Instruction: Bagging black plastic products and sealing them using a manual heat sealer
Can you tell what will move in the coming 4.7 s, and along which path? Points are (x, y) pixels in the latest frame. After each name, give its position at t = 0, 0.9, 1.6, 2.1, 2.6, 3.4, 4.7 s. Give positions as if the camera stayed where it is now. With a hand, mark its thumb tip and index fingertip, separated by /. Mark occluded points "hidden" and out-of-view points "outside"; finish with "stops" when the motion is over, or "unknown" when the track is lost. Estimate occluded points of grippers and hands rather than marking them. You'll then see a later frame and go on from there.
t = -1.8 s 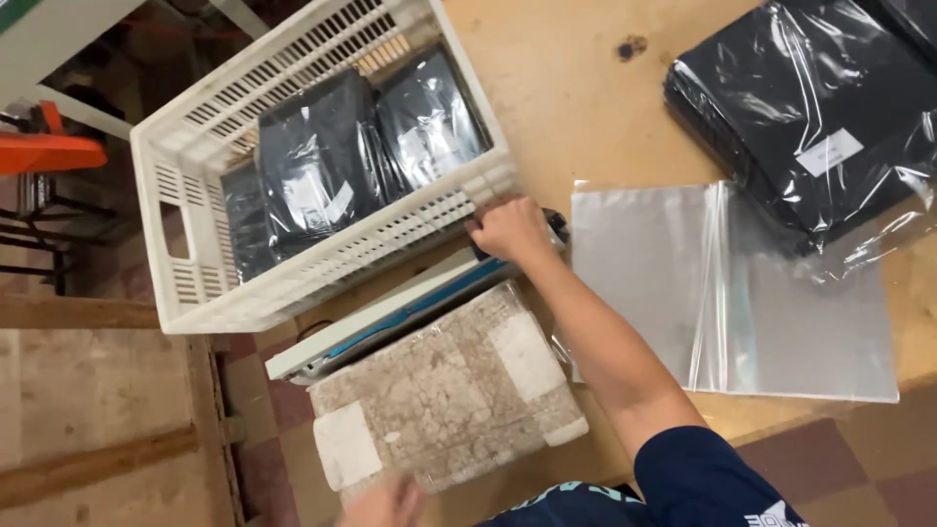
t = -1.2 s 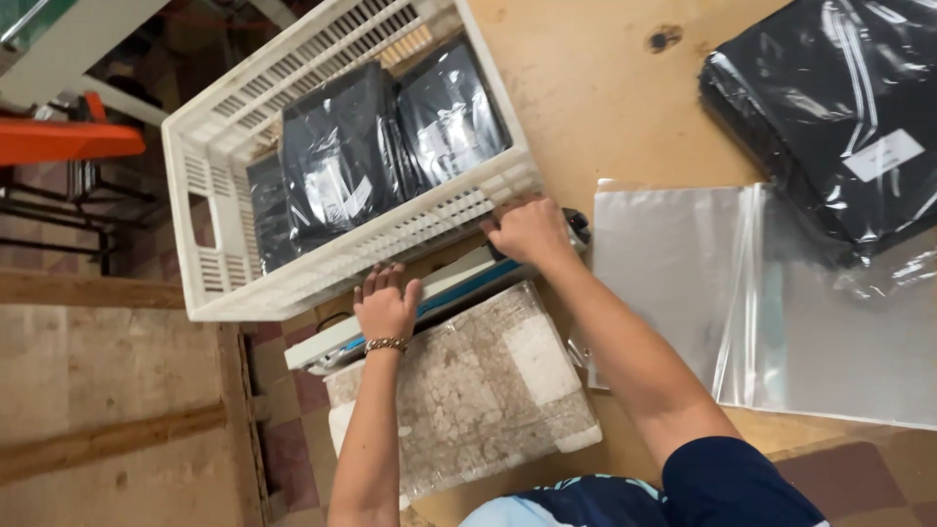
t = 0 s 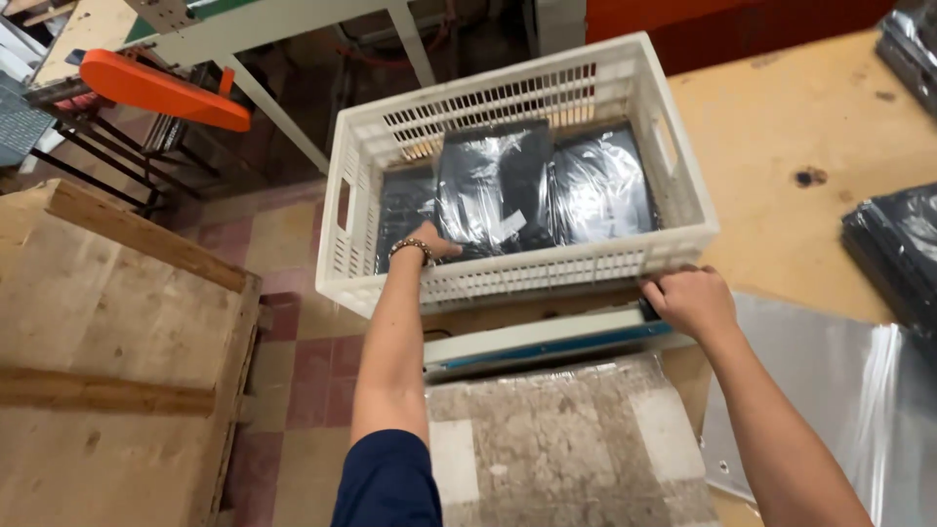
manual heat sealer with lever: (542, 340) (548, 332) (530, 347) (529, 347) (528, 349) (522, 346) (550, 324)
left hand: (464, 251)/(429, 232) (433, 235)/(430, 230) (580, 453)/(571, 425) (528, 446)/(509, 419) (455, 455)/(407, 429) (459, 446)/(410, 424) (875, 286)/(840, 243)
right hand: (645, 287)/(663, 296) (648, 271)/(664, 283) (648, 280)/(664, 300) (651, 285)/(656, 297) (651, 281)/(658, 296) (655, 277)/(657, 295) outside/(933, 424)

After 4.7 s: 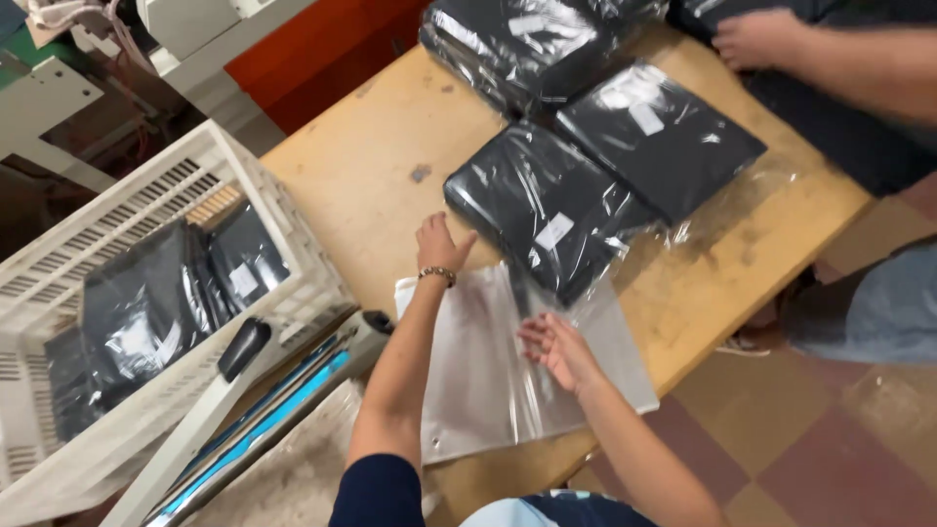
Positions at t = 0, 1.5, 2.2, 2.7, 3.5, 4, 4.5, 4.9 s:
labelled clear pack of black bags: (542, 209) (593, 295) (594, 297) (500, 317) outside outside outside outside
left hand: (475, 234)/(444, 213) (513, 269)/(485, 272) (588, 244)/(561, 237) (411, 397)/(383, 364) outside outside outside outside
right hand: (548, 314)/(537, 315) (627, 325)/(615, 330) (619, 332)/(639, 323) (556, 366)/(569, 307) outside/(225, 461) outside outside outside

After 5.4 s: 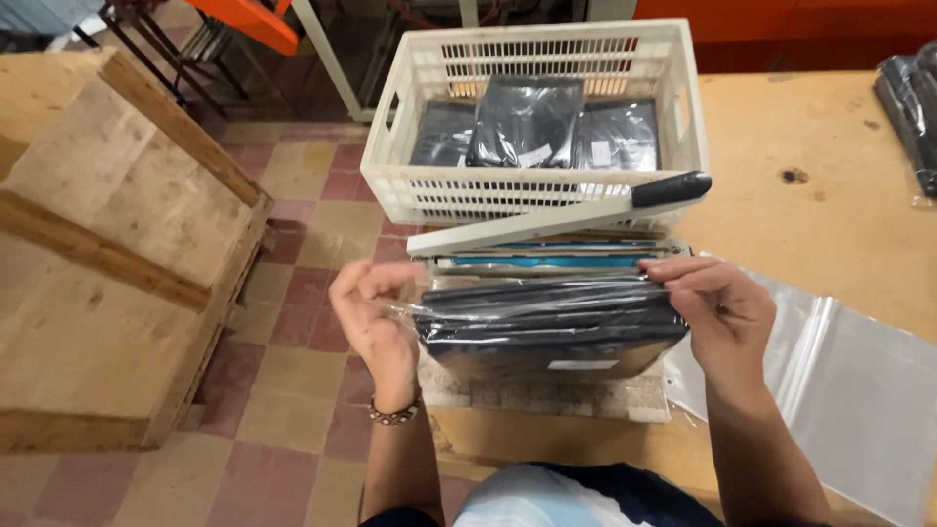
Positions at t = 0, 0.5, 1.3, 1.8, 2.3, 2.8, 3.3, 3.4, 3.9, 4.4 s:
labelled clear pack of black bags: (549, 325) (558, 322) (562, 351) (546, 366) (542, 368) (549, 367) stops
left hand: (378, 304)/(368, 266) (394, 307)/(407, 306) (372, 344)/(390, 343) (445, 266)/(459, 282) (460, 262)/(459, 276) (469, 264)/(465, 276) (463, 262)/(457, 277) stops
right hand: (675, 284)/(674, 293) (717, 311)/(688, 253) (769, 324)/(775, 308) (628, 254)/(629, 254) (606, 258)/(611, 262) (616, 256)/(625, 262) (617, 250)/(627, 248) (617, 251)/(631, 249) (622, 256)/(628, 261) (624, 253)/(632, 270)

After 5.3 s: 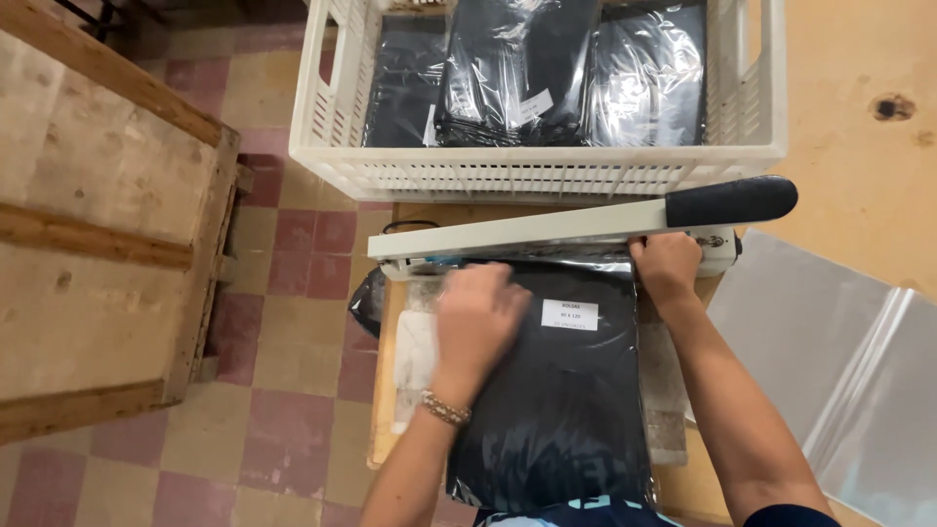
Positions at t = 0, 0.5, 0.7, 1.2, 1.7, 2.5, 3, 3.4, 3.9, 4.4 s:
manual heat sealer with lever: (559, 237) (559, 237) (559, 237) (559, 237) (549, 246) (548, 244) (546, 249) (541, 253) stops
labelled clear pack of black bags: (548, 384) (548, 386) (547, 386) (547, 385) (548, 388) (547, 392) (546, 391) (547, 390) (553, 381) (526, 380)
left hand: (518, 288)/(509, 275) (612, 366)/(590, 291) (611, 367)/(589, 292) (610, 369)/(591, 294) (611, 368)/(588, 291) (620, 361)/(586, 289) (621, 363)/(585, 285) (623, 362)/(585, 284) (611, 351)/(585, 281) (482, 340)/(442, 310)
right hand: (637, 241)/(652, 253) (644, 242)/(658, 260) (649, 243)/(659, 260) (631, 218)/(643, 217) (626, 214)/(641, 214) (624, 216)/(637, 209) (617, 230)/(629, 220) (612, 233)/(623, 221) (610, 233)/(623, 222) (601, 236)/(619, 221)

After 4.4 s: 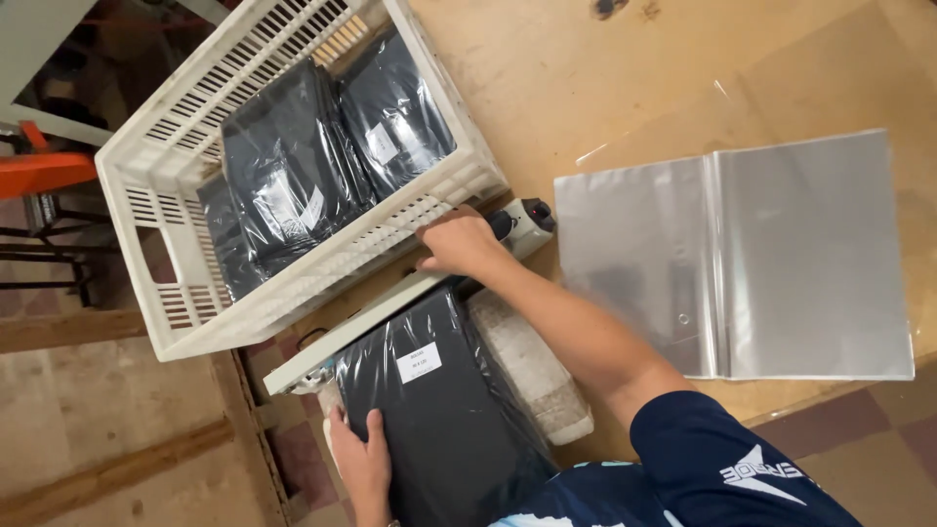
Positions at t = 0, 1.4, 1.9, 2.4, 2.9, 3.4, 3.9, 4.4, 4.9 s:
manual heat sealer with lever: (410, 293) (410, 291) (410, 290) (413, 290) (416, 290) (415, 290) (413, 290) (407, 297) (388, 299)
labelled clear pack of black bags: (439, 417) (441, 418) (442, 415) (445, 413) (449, 414) (446, 415) (443, 413) (445, 420) (435, 447)
left hand: (371, 413)/(336, 403) (371, 415)/(374, 419) (377, 422)/(372, 422) (384, 416)/(372, 426) (384, 415)/(373, 426) (387, 412)/(372, 421) stops

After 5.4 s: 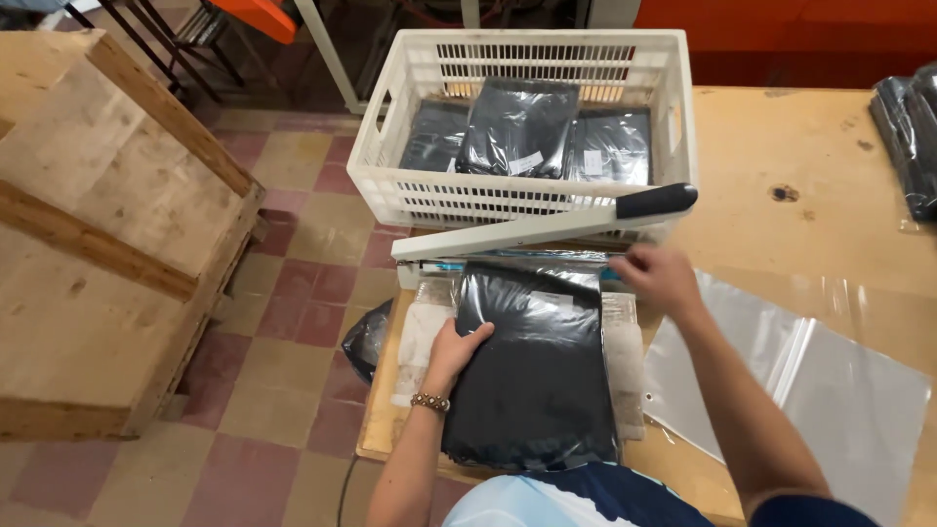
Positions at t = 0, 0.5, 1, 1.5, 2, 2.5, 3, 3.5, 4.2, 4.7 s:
labelled clear pack of black bags: (530, 366) (532, 365) (539, 374) (540, 381) (541, 375) (541, 377) (537, 388) (534, 384) (535, 384) (586, 28)
thin clear plastic offcut strip: hidden hidden hidden (543, 276) (590, 217) (804, 199) (733, 247) hidden hidden hidden
left hand: (501, 324)/(469, 326) (490, 341)/(473, 324) (467, 295)/(472, 296) (447, 265)/(455, 266) (482, 215)/(493, 219) (588, 299)/(597, 287) (580, 305)/(579, 309) (446, 318)/(460, 316) (471, 433)/(437, 401) (457, 43)/(429, 1)
right hand: (613, 263)/(627, 271) (586, 286)/(598, 286) (591, 304)/(592, 301) (627, 284)/(626, 286) (717, 223)/(696, 229) (875, 205)/(865, 209) (611, 300)/(612, 302) (622, 309)/(621, 305) (589, 426)/(600, 374) (675, 4)/outside

